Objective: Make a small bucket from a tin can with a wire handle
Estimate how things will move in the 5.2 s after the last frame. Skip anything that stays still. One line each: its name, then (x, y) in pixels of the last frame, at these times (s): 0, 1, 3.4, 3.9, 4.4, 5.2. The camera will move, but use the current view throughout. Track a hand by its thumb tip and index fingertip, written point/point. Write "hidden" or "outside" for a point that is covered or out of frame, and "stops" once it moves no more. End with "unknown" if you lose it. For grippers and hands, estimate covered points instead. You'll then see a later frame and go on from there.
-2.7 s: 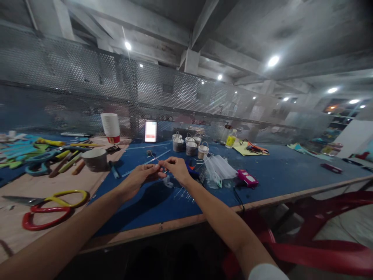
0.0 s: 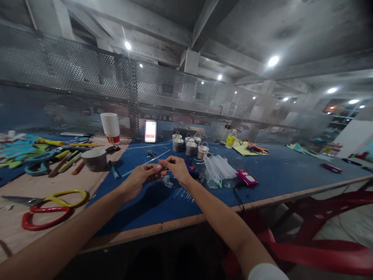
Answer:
red and yellow handled scissors: (47, 207) (47, 207) (46, 201) (30, 201) (156, 185) (149, 176)
short piece of thin wire: (161, 166) (161, 165) (150, 160) (149, 159) (142, 157) (141, 155)
left hand: (164, 167)/(164, 171) (162, 164)/(163, 169) (153, 158)/(151, 160) (151, 159)/(150, 160) (142, 152)/(143, 151) (142, 153)/(140, 154)
right hand: (159, 161)/(163, 166) (161, 159)/(162, 166) (34, 212)/(46, 208) (5, 206)/(46, 198) (145, 188)/(139, 194) (142, 173)/(143, 177)

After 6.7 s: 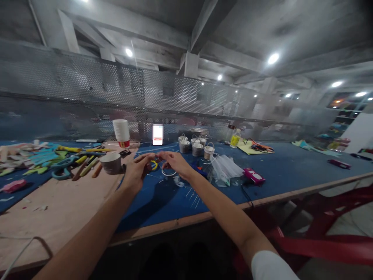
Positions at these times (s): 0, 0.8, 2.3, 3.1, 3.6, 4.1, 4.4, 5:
short piece of thin wire: (156, 156) (172, 157) (175, 164) (176, 164) (175, 165) stops
left hand: (156, 156)/(154, 155) (170, 160)/(170, 157) (177, 165)/(176, 169) (179, 167)/(177, 171) (177, 167)/(177, 173) (178, 169)/(176, 173) (177, 170)/(175, 174) (177, 172)/(174, 175)
right hand: (158, 153)/(156, 158) (174, 159)/(177, 160) (175, 158)/(176, 160) (175, 158)/(176, 161) (175, 158)/(177, 162) stops

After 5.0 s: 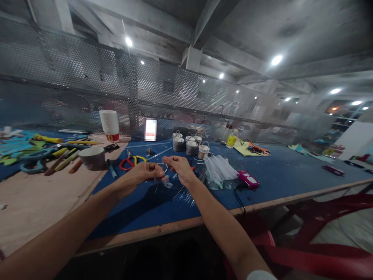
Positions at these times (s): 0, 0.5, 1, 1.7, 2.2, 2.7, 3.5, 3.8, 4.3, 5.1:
short piece of thin wire: (163, 167) (162, 167) (161, 168) (161, 167) (160, 165) (160, 165) (161, 162) (161, 161) (166, 157) (167, 155)
left hand: (165, 172)/(162, 175) (165, 172)/(163, 174) (164, 171)/(162, 175) (163, 168)/(163, 172) (164, 172)/(160, 172) (161, 167)/(160, 171) (165, 169)/(163, 164) (165, 167)/(163, 163) (163, 164)/(163, 158) (166, 157)/(163, 155)
right hand: (163, 158)/(166, 164) (163, 158)/(165, 165) (162, 159)/(164, 164) (161, 161)/(162, 164) (161, 160)/(162, 163) (162, 160)/(162, 164) (162, 158)/(165, 163) (162, 158)/(165, 162) (167, 153)/(169, 159) (169, 152)/(167, 158)

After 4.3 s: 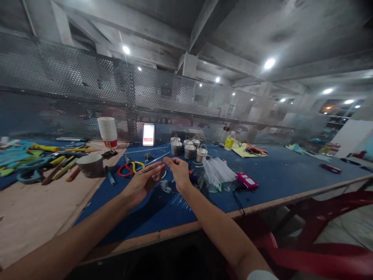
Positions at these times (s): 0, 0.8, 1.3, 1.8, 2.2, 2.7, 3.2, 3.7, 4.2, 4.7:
short piece of thin wire: (164, 162) (165, 160) (160, 167) (159, 170) (165, 172) (164, 172) (163, 172) (157, 174) (156, 172) (155, 171)
blue hot glue gun: (193, 174) (193, 174) (193, 174) (193, 174) (193, 174) (193, 174) (193, 174) (184, 170) (193, 165) (187, 165)
left hand: (162, 169)/(161, 163) (164, 162)/(161, 160) (165, 170)/(161, 171) (164, 176)/(162, 176) (165, 174)/(163, 176) (164, 177)/(164, 175) (163, 177)/(162, 174) (159, 173)/(159, 170) (157, 173)/(158, 169) (155, 171)/(155, 167)
right hand: (165, 157)/(167, 164) (167, 157)/(165, 163) (162, 164)/(162, 167) (155, 167)/(158, 168) (169, 166)/(168, 170) (163, 169)/(164, 170) (163, 169)/(164, 171) (187, 173)/(190, 170) (193, 170)/(191, 170) unknown

